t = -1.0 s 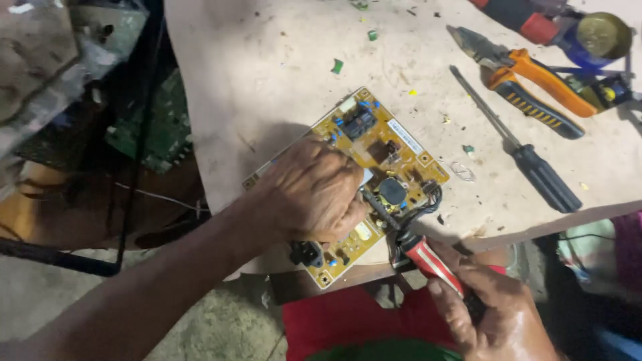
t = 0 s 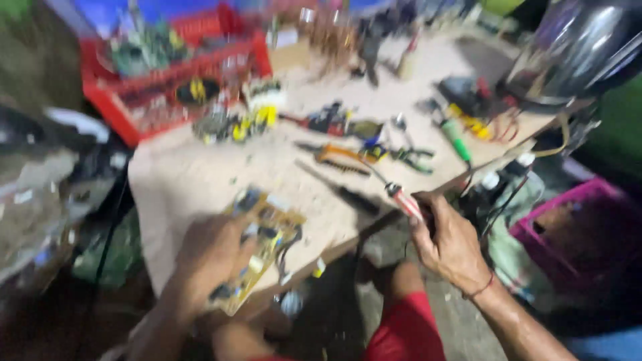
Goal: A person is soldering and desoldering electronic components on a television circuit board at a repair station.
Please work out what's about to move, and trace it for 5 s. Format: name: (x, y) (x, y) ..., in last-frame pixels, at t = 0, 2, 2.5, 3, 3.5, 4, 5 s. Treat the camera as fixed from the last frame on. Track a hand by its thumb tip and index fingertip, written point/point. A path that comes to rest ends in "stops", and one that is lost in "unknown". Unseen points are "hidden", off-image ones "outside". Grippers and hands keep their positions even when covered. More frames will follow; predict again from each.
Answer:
yellow and green TV circuit board: (256, 246) (295, 212) (292, 216) (287, 214) (305, 212) (313, 209) (306, 229)
screwdriver with American flag handle: (403, 202) (457, 122) stops
left hand: (255, 242)/(250, 230) (247, 227)/(246, 206) (248, 228)/(247, 207) (245, 227)/(240, 203) (259, 238)/(258, 213) (280, 231)/(256, 213) (271, 237)/(207, 233)
right hand: (410, 218)/(413, 193) (453, 173)/(456, 161) (317, 207)/(332, 180) (322, 197)/(340, 157) (344, 163)/(341, 154) (354, 160)/(350, 149) (332, 275)/(335, 263)

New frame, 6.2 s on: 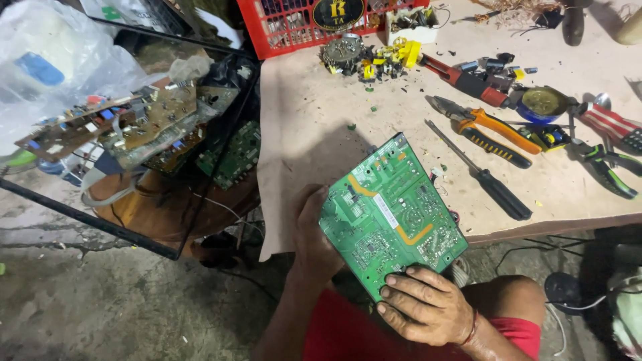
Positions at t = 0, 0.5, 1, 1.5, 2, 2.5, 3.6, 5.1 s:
yellow and green TV circuit board: (393, 219) (393, 218) (385, 221) (379, 221) (393, 225) (393, 221) (412, 168) (387, 234)
left hand: (355, 220)/(324, 192) (356, 213)/(330, 196) (353, 221)/(330, 203) (347, 216)/(331, 201) (353, 215)/(328, 191) (360, 207)/(325, 183) (364, 175)/(313, 145) (365, 220)/(333, 164)
right hand: (384, 308)/(382, 313) (383, 317)/(381, 313) (376, 284)/(378, 223) (363, 273)/(368, 222) (405, 358)/(398, 283) (423, 311)/(408, 279) (485, 180)/(477, 178) (401, 313)/(380, 307)

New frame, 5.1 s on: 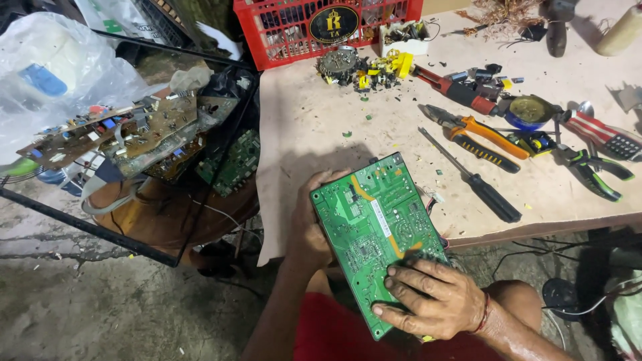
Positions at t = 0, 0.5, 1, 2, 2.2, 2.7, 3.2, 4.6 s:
yellow and green TV circuit board: (381, 239) (385, 233) (384, 230) (384, 232) (381, 233) (380, 230) (380, 230) (387, 251)
left hand: (360, 226)/(329, 173) (344, 216)/(332, 180) (343, 201)/(331, 183) (340, 208)/(329, 183) (344, 217)/(329, 184) (356, 237)/(330, 185) (352, 229)/(332, 186) (349, 241)/(343, 192)
right hand: (396, 316)/(376, 310) (392, 306)/(372, 303) (394, 296)/(368, 295) (389, 335)/(377, 287) (398, 311)/(390, 243) (360, 277)/(365, 217) (360, 275)/(365, 223) (428, 230)/(439, 185)

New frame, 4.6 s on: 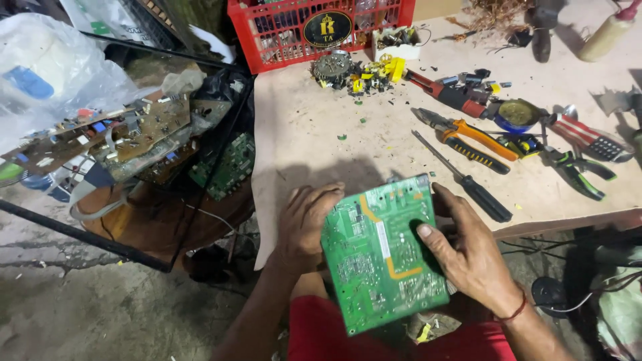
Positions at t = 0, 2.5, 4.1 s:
yellow and green TV circuit board: (384, 253) hidden (358, 229)
right hand: (423, 232)/(433, 187) outside unknown

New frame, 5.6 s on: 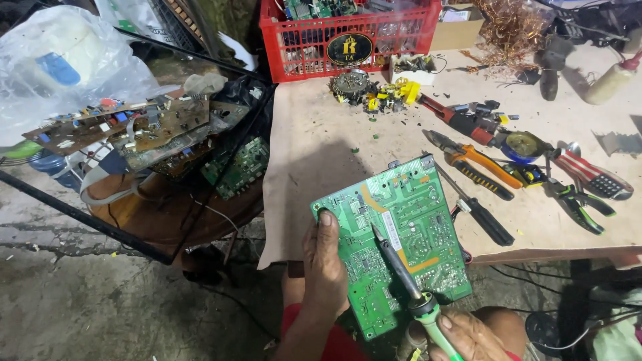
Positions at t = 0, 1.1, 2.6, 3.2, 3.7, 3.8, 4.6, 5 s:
green-handled soldering iron: (425, 309) (447, 301) (429, 310) (418, 311) (421, 310) (425, 301) (422, 282) (422, 285)
left hand: (339, 237)/(328, 210) (331, 219)/(341, 242) (343, 252)/(333, 228) (329, 227)/(323, 222) (331, 221)/(319, 226) (332, 215)/(340, 208) (340, 198)/(357, 192) (335, 217)/(339, 198)
right hand: (451, 343)/(446, 315) (472, 332)/(463, 300) (442, 342)/(452, 317) (436, 331)/(429, 322) (436, 329)/(431, 325) (442, 311)/(434, 321) (437, 305)/(439, 284) (438, 311)/(443, 289)

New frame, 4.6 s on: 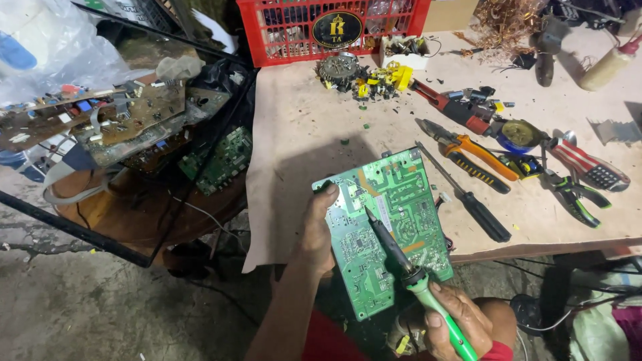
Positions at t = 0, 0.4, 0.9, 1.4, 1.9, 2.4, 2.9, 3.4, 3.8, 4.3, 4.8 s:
green-handled soldering iron: (418, 283) (418, 286) (416, 286) (418, 291) (417, 290) (426, 285) (416, 294) (406, 300) (410, 297) (415, 293) (414, 292)
left hand: (331, 195)/(348, 187) (325, 214)/(328, 193) (325, 200)/(338, 185) (327, 197)/(345, 186) (330, 196)/(353, 194) (331, 198)/(353, 199) (332, 200)/(351, 204) (330, 200)/(350, 200) (328, 198)/(343, 189) (335, 194)/(332, 215) (334, 192)/(334, 212)
right hand: (435, 307)/(436, 285) (435, 313)/(440, 290) (434, 316)/(437, 293) (435, 322)/(439, 294) (438, 322)/(439, 297) (451, 312)/(448, 286) (433, 315)/(433, 301) (424, 310)/(411, 301) (420, 333)/(431, 302) (429, 323)/(433, 299) (428, 320)/(432, 298)

